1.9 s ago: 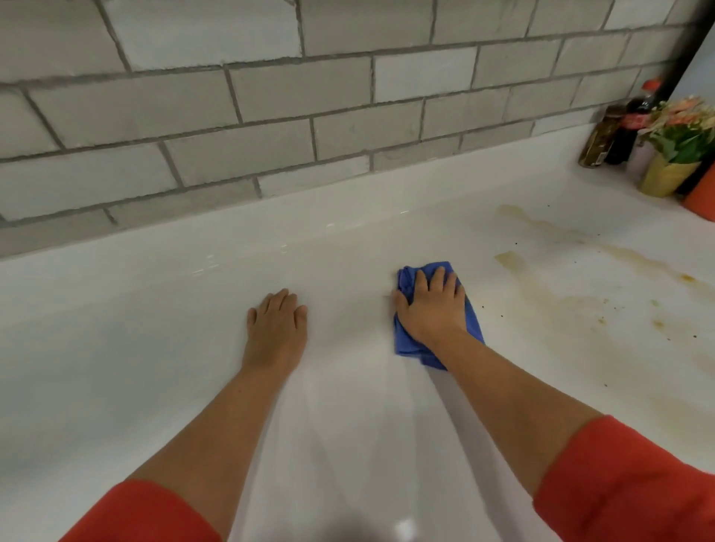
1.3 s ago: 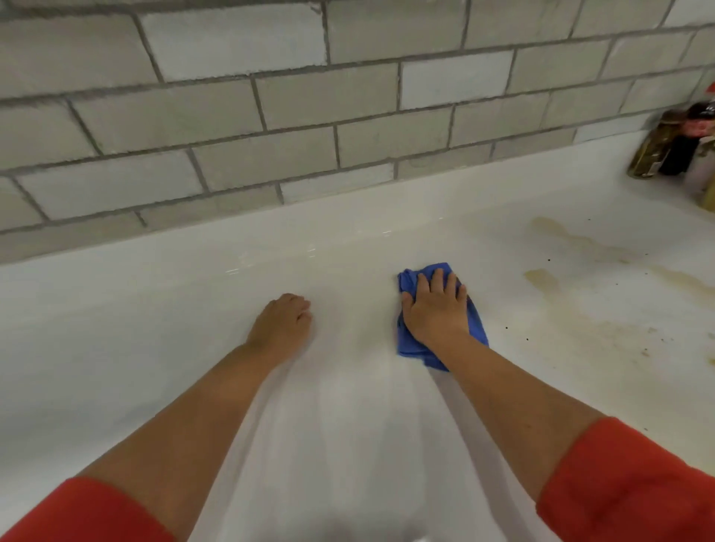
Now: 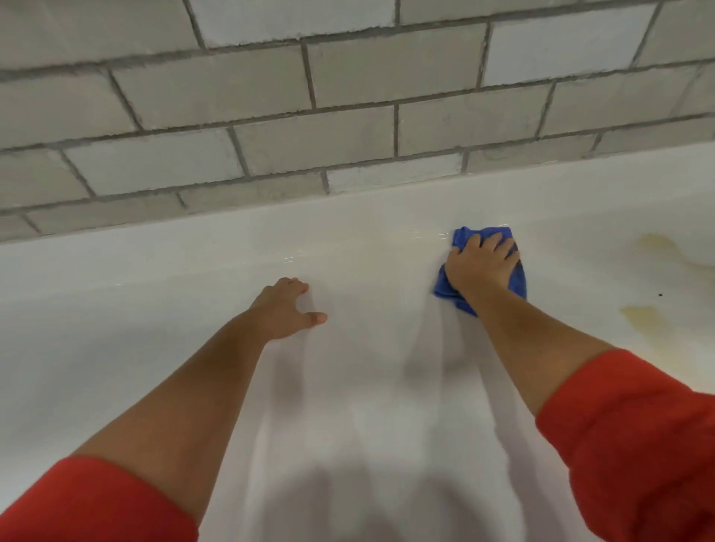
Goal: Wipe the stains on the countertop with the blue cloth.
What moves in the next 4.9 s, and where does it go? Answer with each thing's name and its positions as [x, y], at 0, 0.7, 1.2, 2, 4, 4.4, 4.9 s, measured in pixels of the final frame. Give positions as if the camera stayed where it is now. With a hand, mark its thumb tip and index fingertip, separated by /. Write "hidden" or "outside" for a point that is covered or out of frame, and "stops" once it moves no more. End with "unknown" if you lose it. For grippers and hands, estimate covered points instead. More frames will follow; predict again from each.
blue cloth: [483, 269] [350, 333] [317, 353] [378, 387] [539, 446] [524, 531] outside
left hand: [327, 313]/[306, 279] [356, 300]/[332, 297] [346, 335]/[331, 303] [427, 385]/[389, 320] [619, 445]/[605, 384] [617, 526]/[599, 447] outside
right hand: [460, 250]/[481, 236] [382, 303]/[361, 280] [470, 323]/[459, 314] [640, 486]/[615, 450] outside outside outside

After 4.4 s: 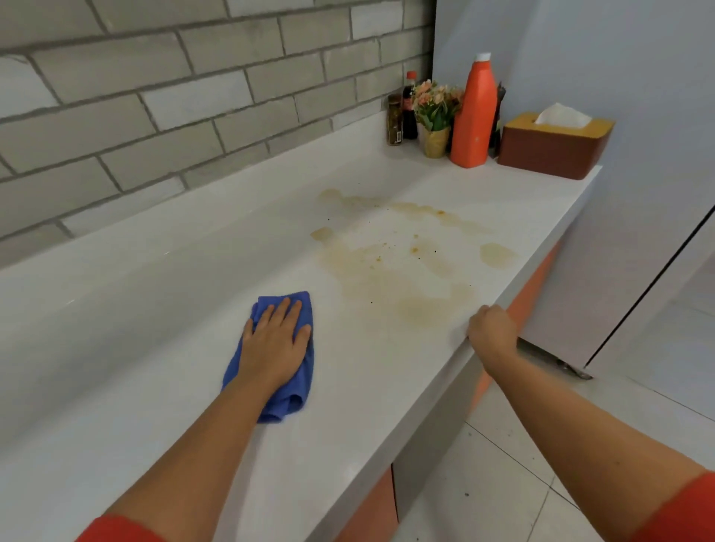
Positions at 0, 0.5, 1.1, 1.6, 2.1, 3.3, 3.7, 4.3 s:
blue cloth: [273, 356] [339, 329] [369, 331] [308, 345] [337, 381] [434, 324] [427, 324] [418, 334]
left hand: [304, 323]/[294, 297] [368, 303]/[360, 276] [397, 301]/[384, 277] [331, 313]/[311, 293] [364, 343]/[348, 313] [460, 292]/[443, 269] [457, 292]/[444, 269] [453, 307]/[443, 285]
right hand: [489, 322]/[480, 321] [463, 348]/[472, 347] [488, 328]/[483, 298] [485, 327]/[482, 301] [495, 294]/[496, 299] [497, 319]/[497, 298] [504, 307]/[508, 294] [514, 298]/[503, 296]

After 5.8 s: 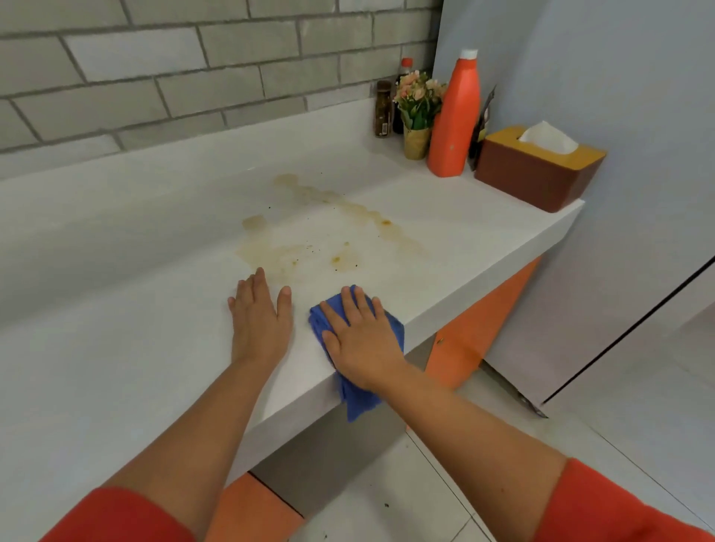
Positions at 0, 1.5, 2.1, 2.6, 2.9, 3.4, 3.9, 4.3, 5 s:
blue cloth: [357, 348] [392, 309] [366, 315] [355, 316] [389, 288] [392, 280] [394, 292] [332, 320] [339, 309]
left hand: [281, 288]/[256, 269] [272, 285]/[254, 270] [275, 285]/[255, 269] [273, 283]/[256, 267] [273, 281]/[254, 266] [270, 281]/[251, 265] [225, 279]/[211, 266] [209, 283]/[187, 278] [208, 283]/[201, 289]
right hand: [326, 323]/[328, 293] [357, 300]/[352, 268] [323, 296]/[328, 265] [316, 295]/[311, 269] [355, 260]/[352, 242] [358, 253]/[353, 238] [353, 272]/[353, 264] [278, 314]/[273, 281] [284, 296]/[281, 272]

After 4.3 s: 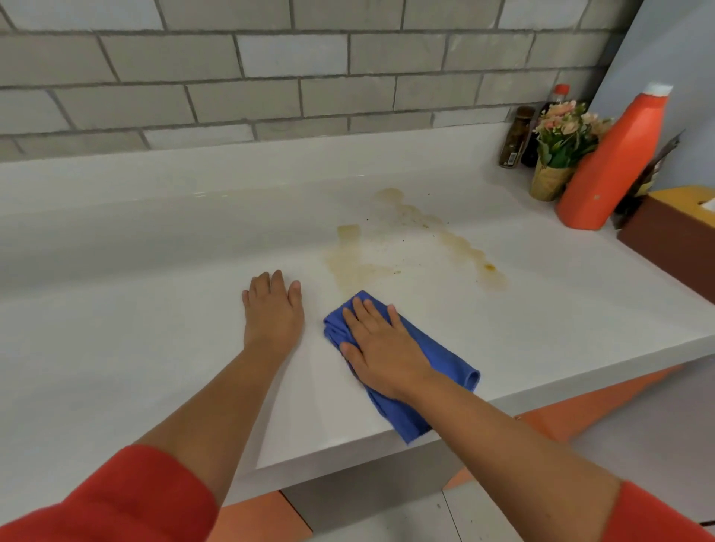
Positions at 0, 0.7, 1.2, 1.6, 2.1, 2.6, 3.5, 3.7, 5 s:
blue cloth: [399, 362] [409, 352] [364, 333] [403, 314] [416, 376] [368, 308] [413, 271] [381, 255] [370, 282]
left hand: [290, 284]/[273, 272] [289, 284]/[283, 285] [278, 275]/[265, 263] [254, 269]/[249, 262] [248, 271]/[245, 264] [273, 249]/[269, 241] [280, 236]/[281, 243] [279, 234]/[281, 244] [267, 236]/[276, 240]
right hand: [345, 338]/[349, 300] [357, 320]/[360, 292] [313, 309]/[321, 278] [357, 283]/[373, 258] [361, 350]/[364, 311] [322, 289]/[327, 262] [377, 242]/[387, 223] [350, 229]/[358, 213] [334, 249]/[322, 246]

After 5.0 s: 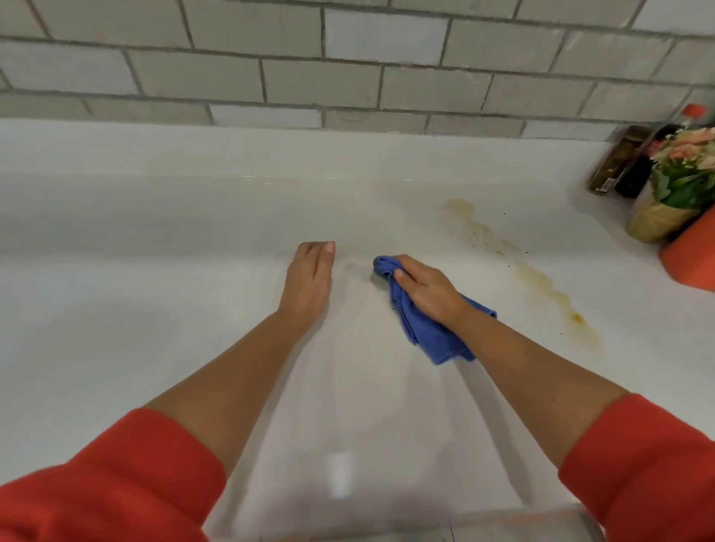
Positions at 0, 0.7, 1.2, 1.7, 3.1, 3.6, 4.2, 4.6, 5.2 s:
blue cloth: [431, 313] [416, 496] [495, 402] [411, 434] [558, 503] [658, 495] [628, 459] [566, 395] [579, 374]
left hand: [326, 245]/[334, 248] [336, 304]/[344, 331] [325, 350]/[338, 352] [331, 355]/[332, 335] [355, 366]/[334, 340] [359, 373]/[339, 346] [457, 315]/[440, 297] [454, 296]/[438, 281] [437, 269]/[420, 258]
right hand: [396, 269]/[382, 261] [349, 480]/[333, 423] [473, 350]/[468, 318] [380, 394]/[365, 365] [521, 521]/[504, 461] [646, 491]/[613, 411] [595, 411]/[585, 368] [528, 351]/[524, 318] [539, 325]/[552, 301]

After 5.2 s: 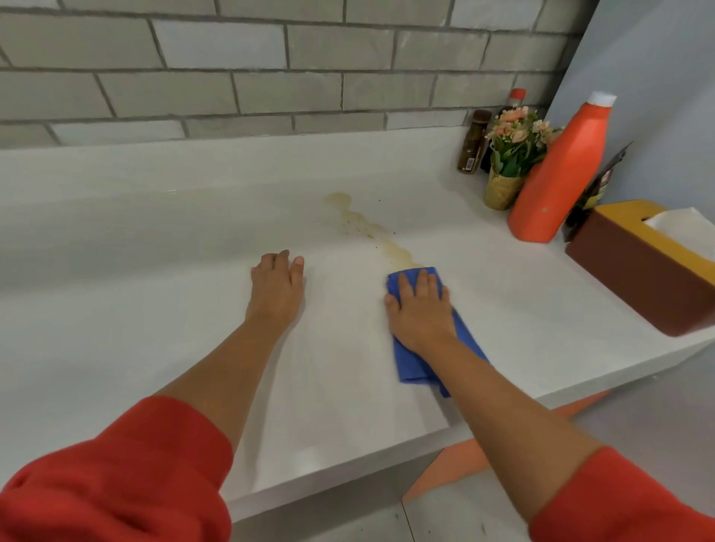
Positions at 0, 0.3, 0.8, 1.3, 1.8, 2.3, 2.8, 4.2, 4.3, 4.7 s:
blue cloth: [431, 331] [446, 363] [339, 379] [400, 328] [461, 300] [433, 319] [404, 334] [430, 330] [403, 334] [298, 510]
left hand: [294, 258]/[286, 251] [281, 255]/[289, 262] [274, 250]/[279, 253] [272, 249]/[280, 254] [273, 250]/[281, 254] [272, 250]/[276, 247] [261, 242]/[266, 239] [207, 286]/[224, 274] [200, 285]/[218, 274] [245, 268]/[257, 263]
right hand: [392, 295]/[407, 272] [398, 330]/[390, 303] [288, 353]/[283, 319] [369, 293]/[385, 268] [436, 269]/[448, 250] [395, 293]/[383, 270] [371, 307]/[349, 295] [418, 294]/[415, 271] [386, 304]/[378, 272] [276, 485]/[229, 473]

